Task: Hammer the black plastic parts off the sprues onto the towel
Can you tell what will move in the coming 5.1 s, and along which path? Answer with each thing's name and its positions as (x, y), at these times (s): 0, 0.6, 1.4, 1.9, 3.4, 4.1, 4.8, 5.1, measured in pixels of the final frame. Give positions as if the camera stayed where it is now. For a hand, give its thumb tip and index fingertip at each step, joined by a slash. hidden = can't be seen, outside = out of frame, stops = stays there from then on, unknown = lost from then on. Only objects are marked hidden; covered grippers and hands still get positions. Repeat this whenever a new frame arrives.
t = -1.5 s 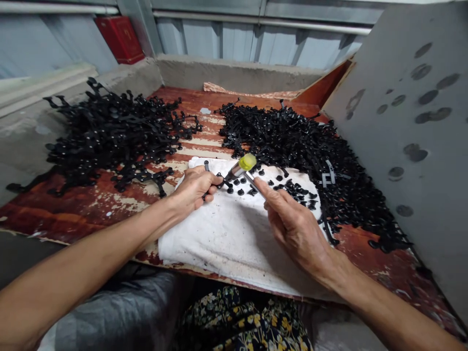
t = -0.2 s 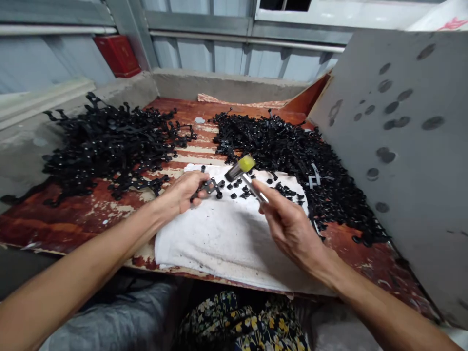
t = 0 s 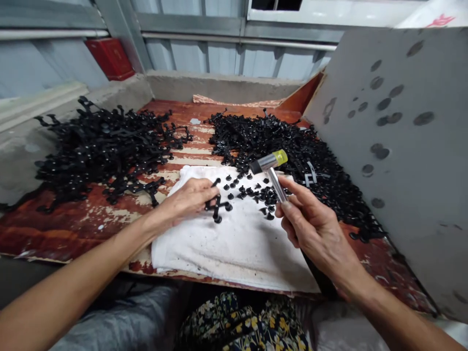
small mallet with yellow and black head: (282, 197) (276, 217) (273, 218) (252, 195) (258, 205) (261, 209) stops
black plastic cross-linked part: (218, 203) (221, 212) (221, 209) (219, 208) (228, 208) (221, 197) stops
left hand: (219, 189)/(213, 196) (230, 199)/(220, 209) (226, 201)/(216, 205) (223, 201)/(216, 205) (225, 199)/(216, 212) (223, 189)/(218, 198) (226, 189)/(218, 199) (224, 189)/(213, 198)
right hand: (280, 205)/(273, 180) (278, 222)/(268, 201) (277, 224)/(264, 202) (269, 212)/(249, 186) (246, 203)/(250, 203) (253, 209)/(255, 211) (253, 208)/(255, 210) (257, 207)/(248, 201)

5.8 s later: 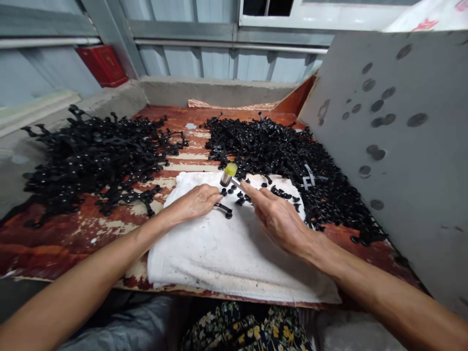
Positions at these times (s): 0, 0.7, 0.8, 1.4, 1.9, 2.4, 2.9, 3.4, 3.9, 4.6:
small mallet with yellow and black head: (243, 189) (272, 222) (262, 245) (280, 241) (282, 237) (280, 239) (283, 242) (290, 248) (285, 248) (288, 245)
black plastic cross-linked part: hidden hidden hidden (234, 163) (213, 181) (203, 208) (210, 211) (261, 245) (258, 252) (227, 198)
left hand: (221, 196)/(210, 204) (162, 143)/(154, 143) (160, 132)/(149, 126) (244, 162)/(235, 150) (219, 178)/(207, 163) (194, 206)/(208, 204) (208, 208)/(209, 208) (264, 241)/(259, 242) (276, 245)/(251, 243) (231, 194)/(226, 197)
right hand: (259, 207)/(237, 181) (267, 223)/(258, 208) (264, 240)/(251, 229) (286, 240)/(264, 223) (285, 239)/(274, 228) (282, 243)/(273, 227) (279, 243)/(269, 234) (275, 242)/(274, 248) (270, 243)/(270, 250) (274, 241)/(270, 247)

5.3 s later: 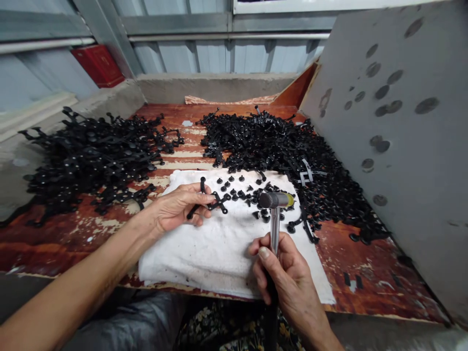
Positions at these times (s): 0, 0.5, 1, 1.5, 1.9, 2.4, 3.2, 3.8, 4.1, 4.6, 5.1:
small mallet with yellow and black head: (274, 246) (274, 246) (274, 246) (273, 245) (273, 245) (270, 237) (243, 196) (268, 207) (270, 232) stops
left hand: (219, 201)/(210, 193) (219, 191)/(209, 191) (219, 192)/(214, 196) (219, 193)/(214, 195) (219, 193)/(214, 195) (220, 193)/(211, 191) (220, 193)/(210, 193) (214, 187)/(210, 190) (219, 192)/(211, 193) (221, 191)/(211, 204) (222, 191)/(210, 203)
right hand: (259, 243)/(259, 248) (259, 243)/(260, 247) (258, 244)/(260, 247) (257, 243)/(260, 247) (256, 242)/(259, 248) (269, 241)/(255, 222) (266, 220)/(237, 188) (267, 215)/(253, 187) (265, 232)/(261, 212) stops

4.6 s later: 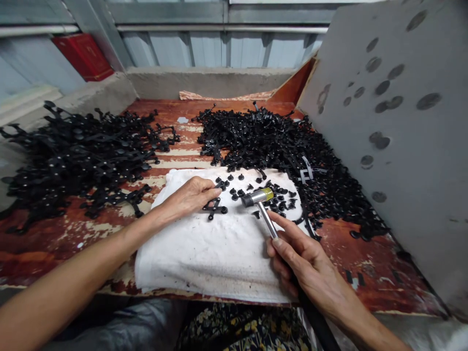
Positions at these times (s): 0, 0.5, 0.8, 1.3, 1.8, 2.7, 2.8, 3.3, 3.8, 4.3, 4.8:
small mallet with yellow and black head: (273, 234) (274, 233) (274, 233) (273, 232) (242, 186) (245, 185) (260, 191) (269, 218) stops
black plastic cross-linked part: (214, 207) (214, 205) (214, 206) (213, 204) (211, 203) (212, 203) (212, 199) (201, 174) stops
left hand: (221, 190)/(210, 204) (222, 191)/(210, 204) (223, 190)/(210, 204) (219, 192)/(205, 197) (219, 192)/(206, 197) (220, 191)/(205, 198) (220, 186)/(206, 194) (207, 170)/(204, 168) stops
right hand: (270, 233)/(263, 214) (272, 233)/(264, 213) (272, 232)/(263, 212) (271, 232)/(261, 210) (261, 206)/(239, 177) (261, 203)/(239, 177) (261, 198)/(246, 171) (266, 219)/(263, 198) stops

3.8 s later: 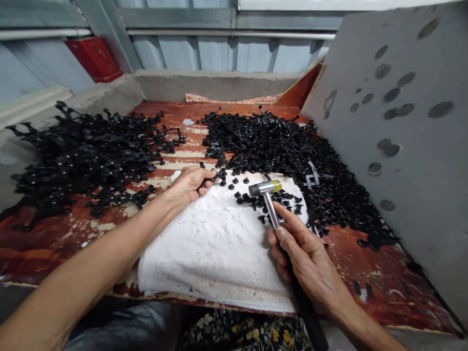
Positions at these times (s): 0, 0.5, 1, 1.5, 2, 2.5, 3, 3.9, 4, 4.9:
small mallet with yellow and black head: (276, 223) (275, 222) (275, 223) (263, 205) (241, 180) (237, 184) (263, 183) (251, 210) (252, 211) (275, 234)
black plastic cross-linked part: (209, 177) (209, 177) (209, 176) (209, 172) (206, 177) (206, 178) (209, 187) (225, 213) (223, 211) (223, 197)
left hand: (215, 174)/(213, 173) (215, 173)/(211, 171) (216, 174)/(211, 171) (216, 172)/(208, 169) (214, 175)/(205, 170) (215, 177)/(206, 171) (216, 181)/(211, 183) (230, 200)/(220, 213) (228, 197)/(222, 209) (227, 190)/(219, 201)
right hand: (274, 224)/(270, 202) (274, 224)/(270, 201) (274, 223)/(270, 202) (266, 216)/(250, 186) (255, 198)/(237, 171) (253, 197)/(233, 170) (258, 189)/(250, 163) (244, 210)/(242, 202) (247, 212)/(243, 204) (272, 236)/(268, 226)

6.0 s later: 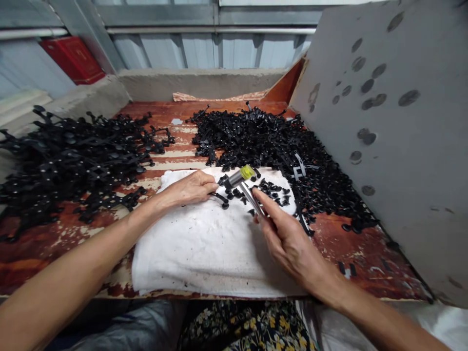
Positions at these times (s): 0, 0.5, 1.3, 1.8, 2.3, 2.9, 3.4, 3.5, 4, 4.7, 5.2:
small mallet with yellow and black head: (258, 210) (240, 179) (255, 182) (256, 245) (263, 242) (268, 241) (282, 234) (281, 233) (292, 244) (278, 248) (283, 243)
black plastic cross-linked part: hidden hidden hidden hidden hidden (226, 142) (228, 195) (240, 212) (248, 219) (253, 226) (251, 238)
left hand: (218, 189)/(207, 195) (218, 189)/(206, 194) (209, 182)/(200, 188) (131, 90)/(128, 105) (229, 164)/(232, 155) (231, 143)/(227, 139) (244, 175)/(231, 178) (256, 190)/(243, 194) (237, 229)/(230, 222) (259, 216)/(252, 218) (259, 230)/(248, 226)
right hand: (259, 217)/(247, 193) (257, 196)/(235, 170) (259, 191)/(243, 172) (259, 244)/(242, 226) (269, 242)/(246, 222) (272, 241)/(255, 220) (273, 233)/(267, 234) (271, 232)/(267, 237) (269, 239)/(274, 242) (255, 250)/(263, 251) (261, 240)/(266, 242)

